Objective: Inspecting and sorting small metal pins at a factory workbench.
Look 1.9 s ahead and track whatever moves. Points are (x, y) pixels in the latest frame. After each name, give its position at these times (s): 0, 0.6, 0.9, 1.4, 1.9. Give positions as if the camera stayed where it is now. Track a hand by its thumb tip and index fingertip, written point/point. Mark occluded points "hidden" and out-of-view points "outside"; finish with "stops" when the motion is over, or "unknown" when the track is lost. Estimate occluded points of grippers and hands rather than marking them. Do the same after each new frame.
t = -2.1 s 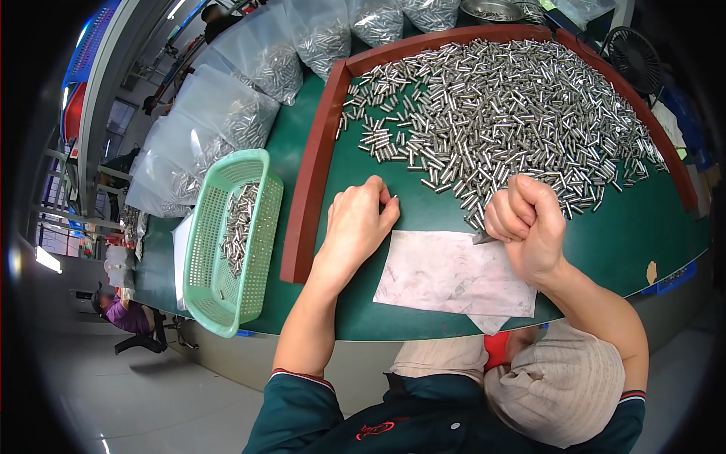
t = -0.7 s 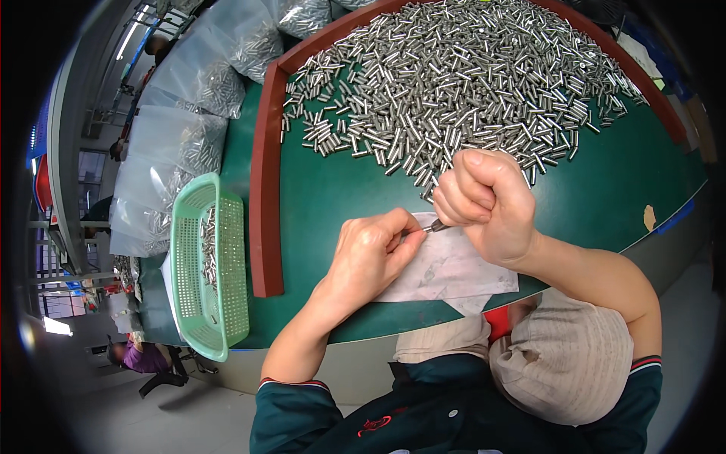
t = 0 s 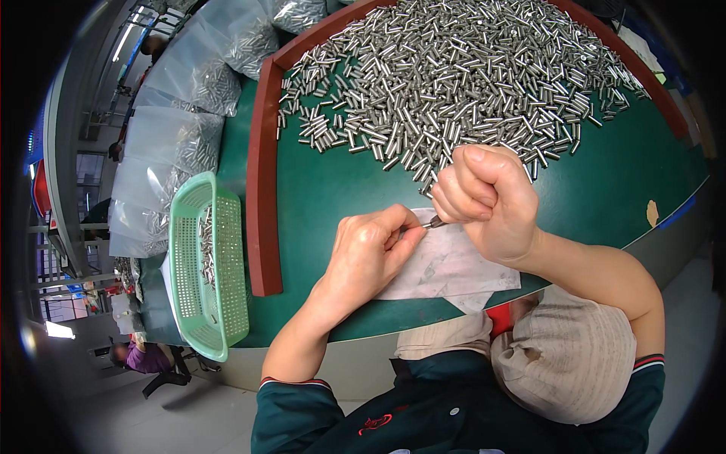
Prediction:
small silver metal pin: (423, 226) (424, 228) (423, 225) (392, 199) hidden
left hand: (412, 232)/(406, 229) (413, 234)/(404, 236) (416, 231)/(406, 227) (383, 196)/(398, 189) (360, 167)/(365, 184)
right hand: (467, 148)/(493, 199) (448, 186)/(467, 227) (448, 173)/(473, 215) (452, 161)/(484, 203) (454, 155)/(484, 200)

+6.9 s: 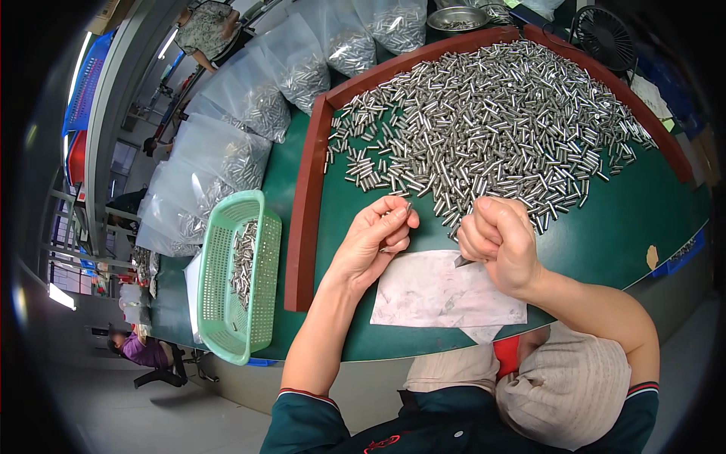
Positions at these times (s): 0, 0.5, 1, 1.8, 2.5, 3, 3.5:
small silver metal pin: (408, 208) (408, 210) (439, 262) (447, 267) (445, 267) (446, 266) hidden
left hand: (398, 205)/(404, 206) (400, 207)/(412, 207) (439, 265)/(430, 258) (438, 271)/(428, 265) stops

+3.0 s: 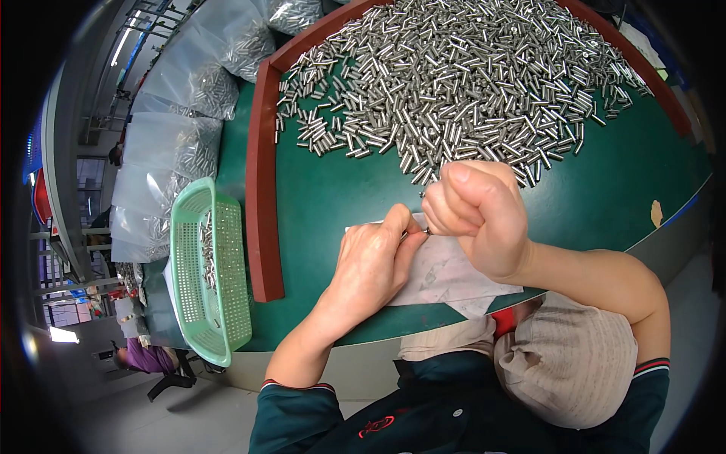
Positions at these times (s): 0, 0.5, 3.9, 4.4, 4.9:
right hand: (452, 171)/(476, 218) (430, 198)/(444, 236) (464, 146)/(492, 198) (463, 155)/(495, 203) (463, 150)/(493, 204)

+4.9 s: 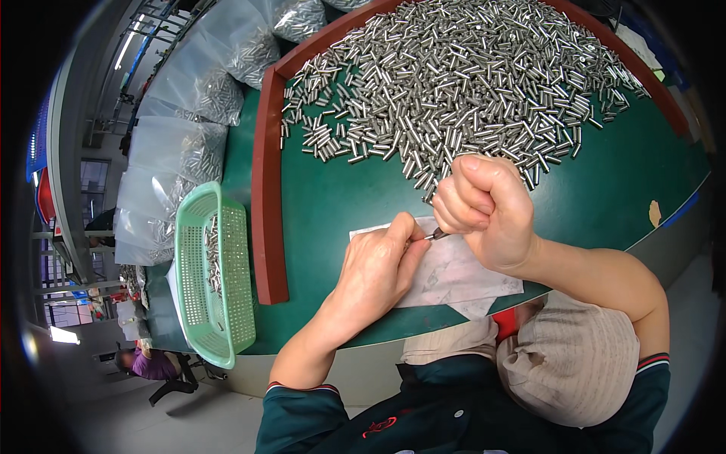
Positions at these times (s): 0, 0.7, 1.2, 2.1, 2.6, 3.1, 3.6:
small silver metal pin: (429, 237) (389, 204) hidden hidden hidden (383, 200) (383, 200)
left hand: (418, 245)/(407, 242) (370, 189)/(393, 198) (353, 202)/(327, 234) (370, 201)/(365, 209) (350, 202)/(342, 200) (343, 207)/(331, 201) (371, 221)/(375, 205)

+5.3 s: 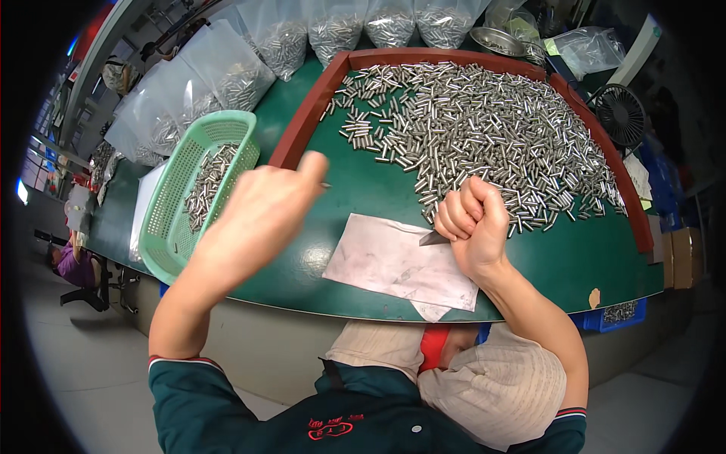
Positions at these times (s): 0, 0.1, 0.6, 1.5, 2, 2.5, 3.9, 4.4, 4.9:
small dark metal blade tool: (432, 238) (436, 237) (442, 242) (447, 240) (450, 240) (449, 241) (437, 232) stops
small silver metal pin: hidden hidden hidden (403, 203) (407, 203) (409, 211) (414, 240) stops
left hand: (311, 191)/(306, 181) (214, 169)/(211, 159) (372, 208)/(366, 199) (399, 209)/(395, 196) (401, 207)/(408, 198) (405, 216)/(409, 213) (403, 242)/(400, 237) stops
right hand: (470, 180)/(479, 216) (474, 180)/(481, 217) (475, 181)/(487, 220) (469, 174)/(484, 213) (469, 175)/(484, 211) (469, 176)/(483, 212) (478, 187)/(480, 231) stops

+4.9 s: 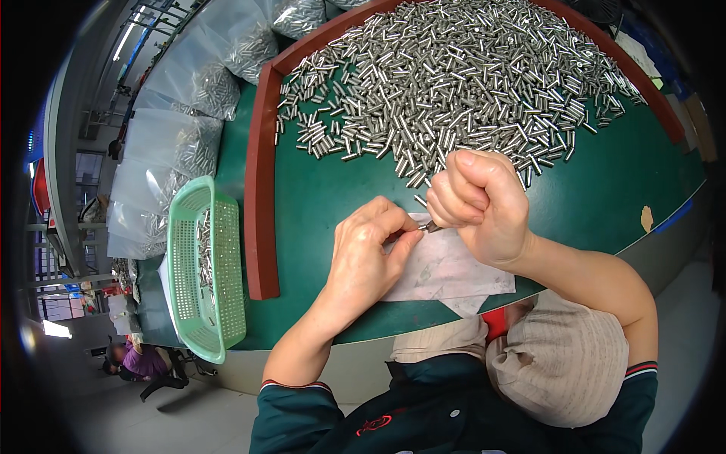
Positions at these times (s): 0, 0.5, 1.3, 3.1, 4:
small dark metal blade tool: (433, 226) (436, 225) (440, 224) (439, 220) (447, 211)
small silver metal pin: (422, 228) (422, 225) (399, 197) (412, 211) hidden
left hand: (410, 235)/(405, 230) (410, 231)/(406, 230) (395, 204)/(397, 197) (401, 216)/(396, 216) (409, 203)/(410, 196)
right hand: (458, 152)/(486, 202) (443, 169)/(469, 211) (463, 157)/(490, 206) (463, 141)/(490, 194) (481, 129)/(502, 185)

